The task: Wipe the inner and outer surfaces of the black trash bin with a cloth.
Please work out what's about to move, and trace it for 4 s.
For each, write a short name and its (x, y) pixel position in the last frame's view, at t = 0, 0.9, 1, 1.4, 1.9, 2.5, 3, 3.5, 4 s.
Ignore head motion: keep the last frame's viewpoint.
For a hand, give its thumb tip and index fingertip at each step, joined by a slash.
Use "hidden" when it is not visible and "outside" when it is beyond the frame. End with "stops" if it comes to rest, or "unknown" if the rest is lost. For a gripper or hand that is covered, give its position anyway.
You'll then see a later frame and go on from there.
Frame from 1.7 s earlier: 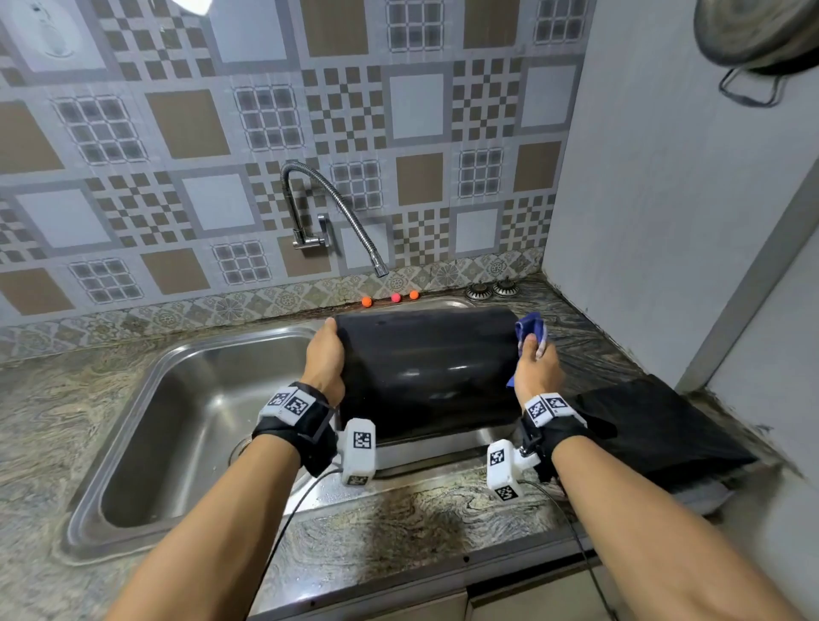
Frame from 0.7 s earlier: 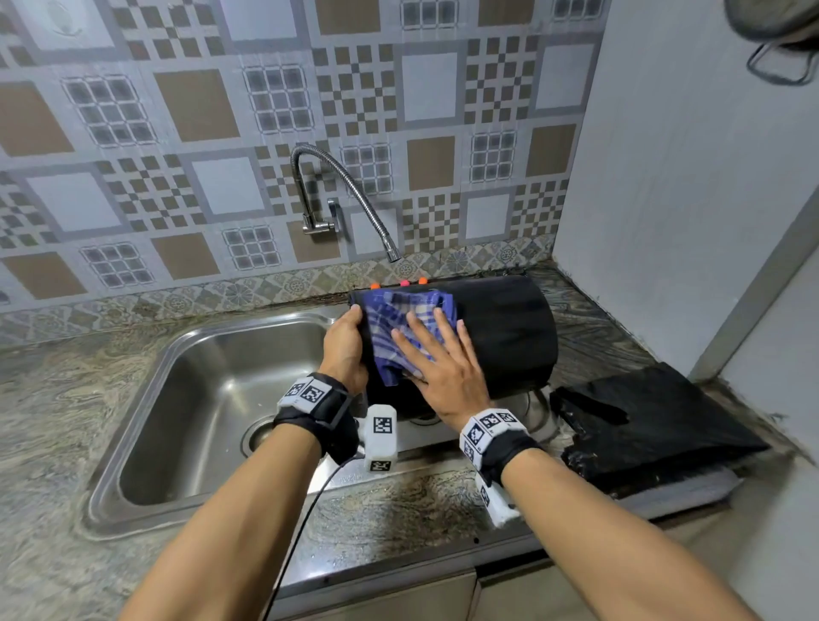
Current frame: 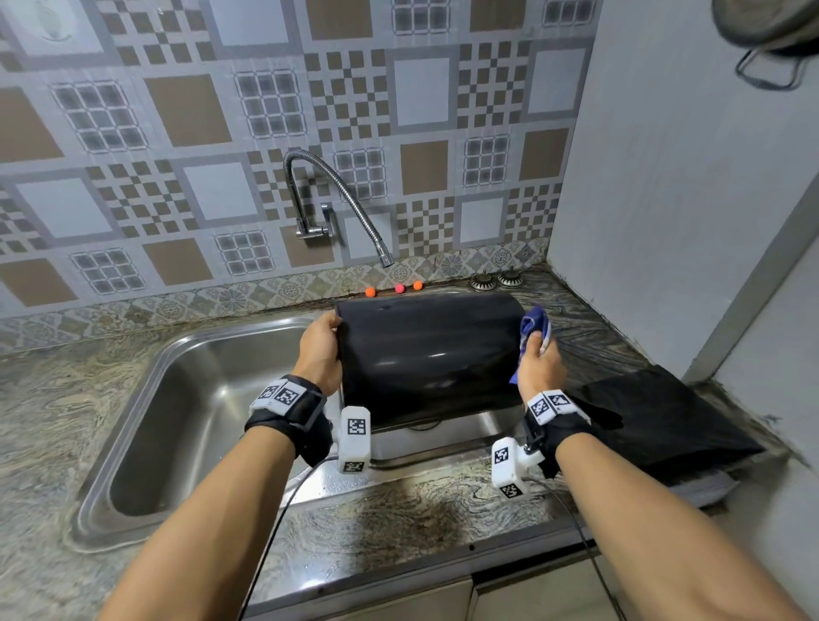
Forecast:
black trash bin: (430, 357) (446, 359) (454, 353) (422, 357) (423, 363) (432, 357) (439, 361) (443, 355) (432, 358)
blue checked cloth: (532, 329) (440, 311) (401, 339) (504, 312) (523, 319) (526, 307) (445, 272) (420, 325) (527, 336)
left hand: (343, 321)/(357, 318) (359, 320)/(378, 317) (358, 314)/(376, 318) (338, 319)/(355, 321) (345, 337)/(352, 325) (347, 316)/(369, 311) (357, 332)/(367, 326) (347, 323)/(357, 319) (349, 310)/(341, 296)
right hand: (538, 333)/(538, 339) (452, 341)/(449, 311) (409, 377)/(397, 343) (490, 350)/(504, 316) (527, 323)/(528, 332) (531, 312)/(539, 317) (459, 307)/(460, 275) (411, 358)/(412, 321) (525, 342)/(541, 334)

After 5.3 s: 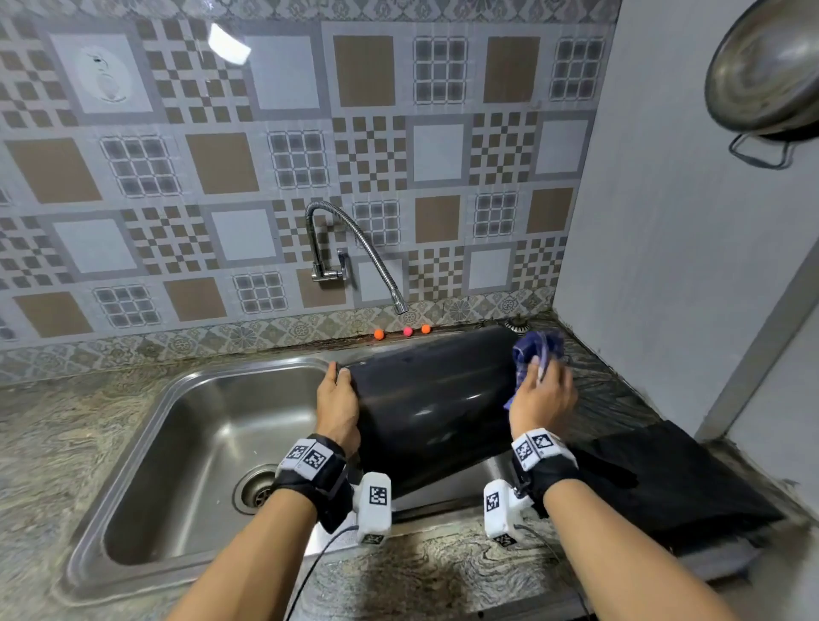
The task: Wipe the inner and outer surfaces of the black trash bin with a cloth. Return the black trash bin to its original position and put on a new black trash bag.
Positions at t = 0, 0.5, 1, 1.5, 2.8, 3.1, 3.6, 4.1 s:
black trash bin: (430, 406) (449, 397) (431, 403) (441, 408) (435, 456) (479, 493) (614, 571) hidden
blue checked cloth: (535, 352) (424, 362) (539, 371) (557, 350) (573, 389) stops
left hand: (345, 369)/(336, 362) (354, 364)/(345, 356) (343, 365)/(335, 358) (360, 378)/(352, 370) (358, 384)/(370, 378) (410, 409)/(416, 386) (725, 598)/(737, 520) unknown
right hand: (535, 359)/(541, 359) (423, 394)/(420, 363) (544, 376)/(552, 375) (562, 360)/(562, 347) (395, 332)/(413, 377) (404, 331)/(449, 336) (802, 493)/(800, 510) unknown

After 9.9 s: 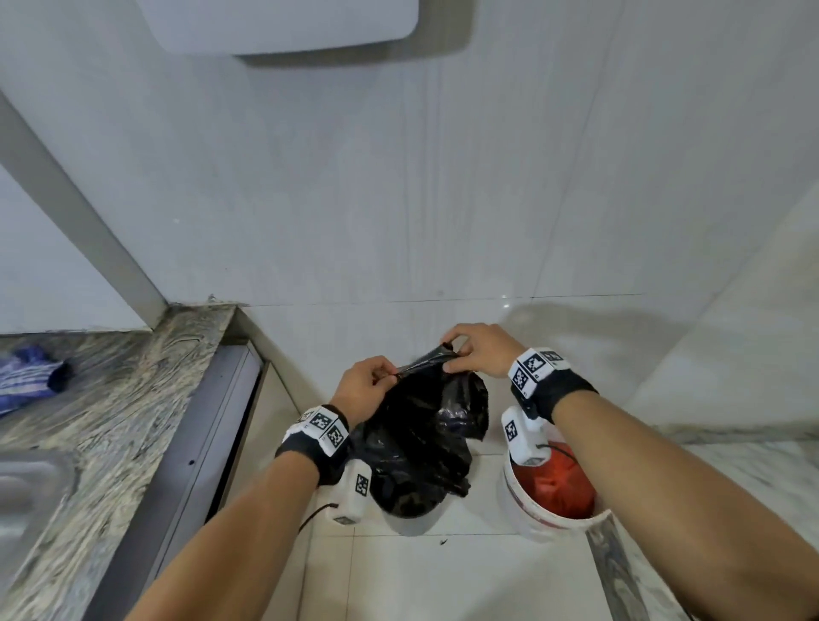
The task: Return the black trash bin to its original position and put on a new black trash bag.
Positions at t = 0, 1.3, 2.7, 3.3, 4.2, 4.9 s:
black trash bag: (420, 429) (404, 414) (412, 472) (407, 471) stops
left hand: (394, 380)/(398, 378) (352, 369)/(360, 366) (390, 458)/(394, 459) (379, 440)/(379, 437) (377, 439)/(381, 442) (388, 442)/(394, 438)
right hand: (443, 368)/(445, 347) (462, 358)/(466, 377) (432, 439)/(427, 437) (417, 459)/(420, 452) (449, 450)/(441, 443) (426, 446)/(428, 433)

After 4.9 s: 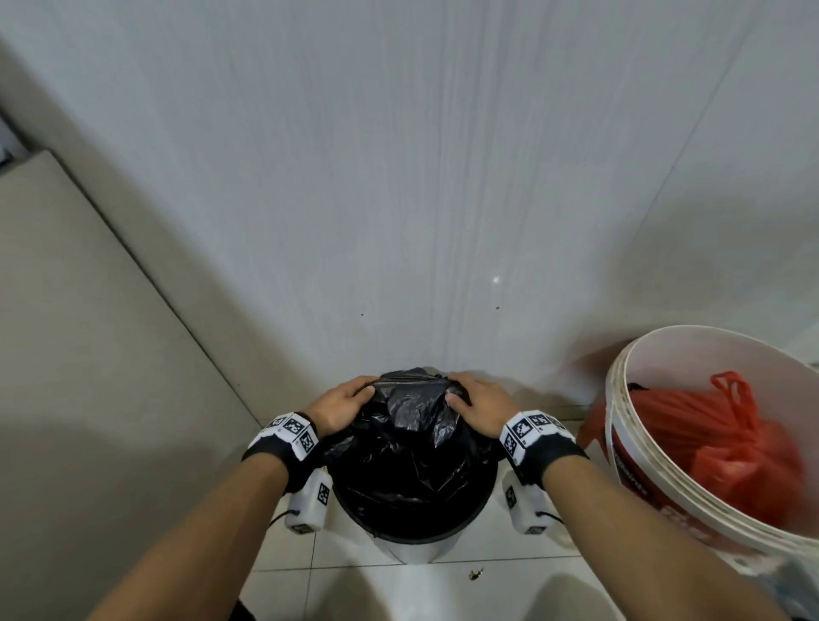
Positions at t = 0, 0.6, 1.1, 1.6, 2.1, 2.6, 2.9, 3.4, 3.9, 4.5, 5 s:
black trash bag: (412, 435) (412, 437) (413, 444) (416, 450) (425, 447) (424, 459) (422, 459) (425, 457) (423, 476) stops
left hand: (373, 388)/(383, 382) (366, 395)/(382, 381) (360, 401)/(369, 412) (384, 448)/(391, 435) (358, 474)/(365, 459) (408, 502)/(410, 485) (371, 535)/(374, 491) (415, 536)/(408, 503) (365, 578)/(377, 574) (332, 490)/(328, 461) (319, 457)/(316, 441)
right hand: (448, 395)/(449, 373) (466, 384)/(447, 380) (468, 404)/(468, 419) (438, 442)/(431, 435) (490, 477)/(485, 475) (490, 505)/(489, 489) (496, 510)/(479, 490) (506, 497)/(489, 490) (496, 543)/(486, 541) (503, 456)/(482, 434) (510, 421)/(494, 421)

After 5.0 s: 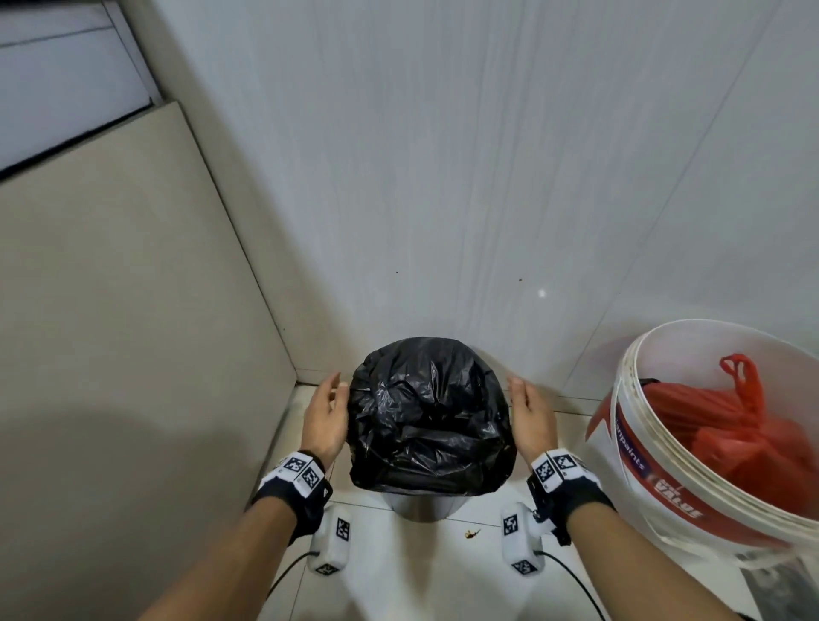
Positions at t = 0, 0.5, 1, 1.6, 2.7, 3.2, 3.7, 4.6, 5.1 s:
black trash bin: (427, 451) (439, 481) (451, 483) (451, 483) (451, 483) (451, 483) (451, 483) (423, 444) (424, 432)
black trash bag: (430, 416) (444, 460) (442, 474) (450, 473) (457, 475) (460, 473) (456, 473) (425, 426) (425, 421)
left hand: (345, 382)/(344, 373) (368, 396)/(387, 417) (393, 409)/(400, 390) (430, 476)/(434, 454) (421, 462)/(436, 419) (435, 510)/(439, 446) (424, 475)/(422, 456) (364, 391)/(376, 374) (374, 431)/(359, 414)
right hand: (517, 379)/(504, 381) (503, 410)/(505, 419) (430, 497)/(412, 433) (456, 476)/(448, 451) (477, 482)/(466, 454) (450, 506)/(452, 453) (459, 445)/(454, 439) (481, 381)/(480, 368) (495, 432)/(492, 435)

